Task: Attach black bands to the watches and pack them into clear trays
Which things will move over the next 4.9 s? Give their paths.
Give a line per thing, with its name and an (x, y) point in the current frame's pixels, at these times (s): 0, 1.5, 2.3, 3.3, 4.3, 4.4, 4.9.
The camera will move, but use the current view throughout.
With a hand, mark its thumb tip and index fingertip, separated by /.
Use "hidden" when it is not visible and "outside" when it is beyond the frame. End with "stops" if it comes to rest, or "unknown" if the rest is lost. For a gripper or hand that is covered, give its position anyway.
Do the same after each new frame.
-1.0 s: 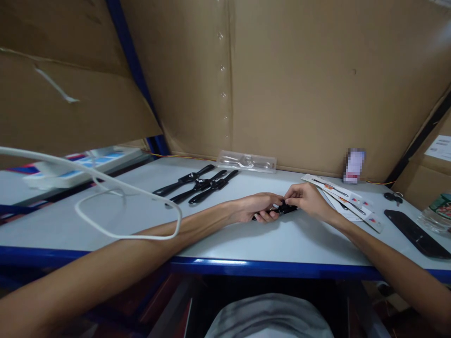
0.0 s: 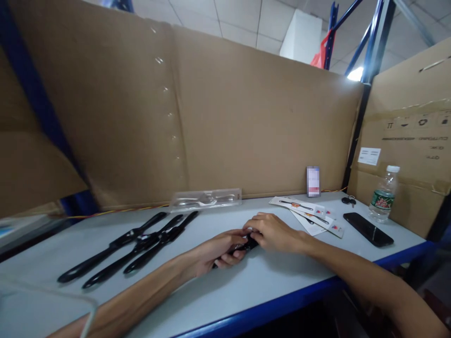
black two-handled tool (watch-like): (246, 244) (251, 242) (251, 240) (248, 241) (251, 242) (252, 240) (248, 218)
left hand: (253, 242)/(253, 239) (252, 244)/(255, 238) (251, 242)/(255, 238) (250, 244)/(252, 239) (252, 245)/(254, 240) (252, 244)/(253, 240) (250, 221)/(246, 226)
right hand: (254, 233)/(248, 237) (253, 232)/(249, 235) (256, 224)/(247, 227) (255, 227)/(245, 234) (258, 224)/(249, 229) (258, 223)/(249, 227) (266, 201)/(262, 201)

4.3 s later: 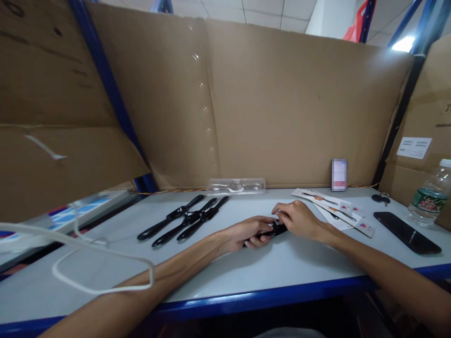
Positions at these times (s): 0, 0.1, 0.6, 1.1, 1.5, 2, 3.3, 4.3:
black two-handled tool (watch-like): (275, 228) (276, 227) (273, 206) (271, 201) (272, 203) (271, 202) (278, 212) (275, 212)
left hand: (276, 231)/(278, 227) (276, 230)/(277, 227) (274, 208)/(271, 213) (273, 204)/(269, 213) (274, 206)/(270, 214) (273, 207)/(269, 214) (277, 213)/(278, 222) (274, 216)/(272, 224)
right hand: (282, 212)/(273, 217) (282, 211)/(273, 215) (290, 191)/(286, 190) (276, 205)/(275, 207) (276, 206)/(275, 210) (276, 209)/(274, 209) (273, 201)/(278, 217) (274, 214)/(278, 216)

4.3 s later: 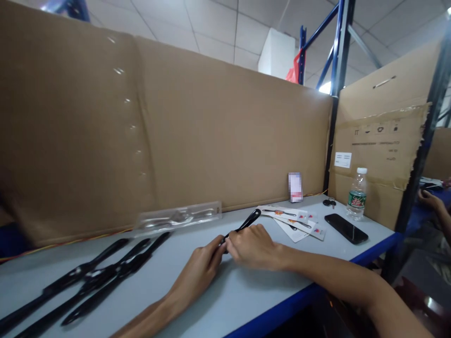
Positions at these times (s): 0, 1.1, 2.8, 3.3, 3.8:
black two-handled tool (watch-like): (229, 238) (226, 231) (246, 232) stops
left hand: (227, 243)/(226, 253) (226, 237)/(222, 244) (220, 243)/(228, 238) (224, 252)/(229, 254) (223, 250)/(228, 253)
right hand: (227, 241)/(233, 242) (233, 220)/(235, 235) (242, 213)/(240, 214) (217, 207)/(221, 207) (223, 198)/(222, 198)

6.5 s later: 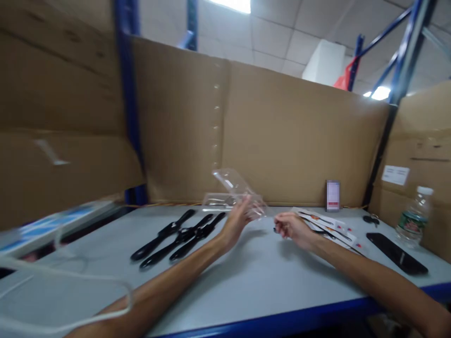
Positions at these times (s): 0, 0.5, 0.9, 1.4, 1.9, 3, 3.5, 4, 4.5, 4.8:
black two-handled tool (watch-like): (317, 233) (317, 233) (307, 229) (305, 210) (290, 218) (287, 240) (255, 221) (237, 215) (218, 211) (216, 211)
clear plastic tray: (241, 192) (253, 214) (261, 218) (261, 219) (260, 231) (271, 250) (250, 232) (234, 218) (218, 214) (217, 214)
printed backing card: (319, 218) (319, 218) (319, 218) (319, 218) (319, 218) (319, 218) (312, 217) (313, 213) (282, 219) (284, 238)
left hand: (252, 196)/(255, 199) (247, 198)/(261, 204) (253, 203)/(266, 213) (254, 205)/(265, 216) (260, 208)/(271, 224) (277, 240)/(280, 234) (245, 209)/(253, 212) (224, 201)/(237, 204) (208, 198)/(216, 203) (207, 198)/(215, 202)
right hand: (274, 220)/(276, 226) (301, 218)/(301, 219) (299, 231)/(302, 228) (300, 214)/(301, 216) (294, 215)/(290, 213) (304, 210)/(304, 204) (318, 225)/(316, 217) (315, 216)/(318, 214) (281, 234)/(280, 214) (268, 253)/(266, 231)

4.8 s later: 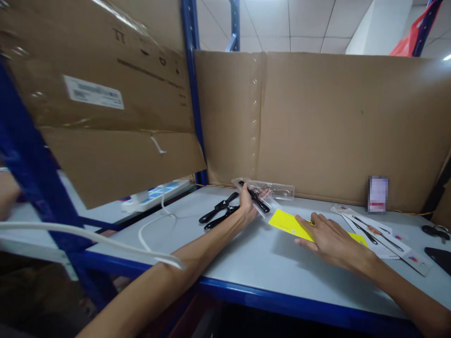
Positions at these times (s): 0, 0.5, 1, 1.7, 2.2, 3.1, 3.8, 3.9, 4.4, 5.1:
printed backing card: (314, 231) (313, 227) (298, 267) (299, 266) (295, 263) (289, 223) (285, 215) (287, 215) (285, 215) (325, 220)
right hand: (297, 241)/(296, 220) (310, 216)/(312, 221) (290, 237)/(290, 240) (291, 238)/(289, 244) (286, 235)/(286, 245) (287, 233)/(288, 240) (283, 243)/(292, 222) (284, 239)/(294, 218) (284, 246)/(293, 231) (321, 217)/(326, 223)

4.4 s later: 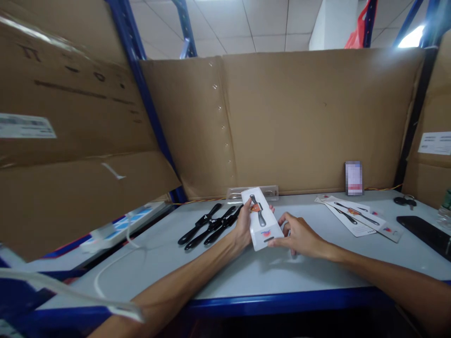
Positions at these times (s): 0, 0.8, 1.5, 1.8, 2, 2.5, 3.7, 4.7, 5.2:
printed backing card: (261, 217) (305, 213) (313, 209) (313, 209) (313, 209) (307, 214) (349, 203) (339, 205) (339, 205)
stack of printed cards: (357, 216) (357, 216) (351, 217) (351, 219) (351, 221) (332, 231) stops
left hand: (254, 200)/(267, 203) (280, 208)/(283, 214) (284, 211)/(284, 213) stops
right hand: (267, 247)/(277, 230) (304, 210)/(310, 214) (338, 212)/(349, 208) unknown

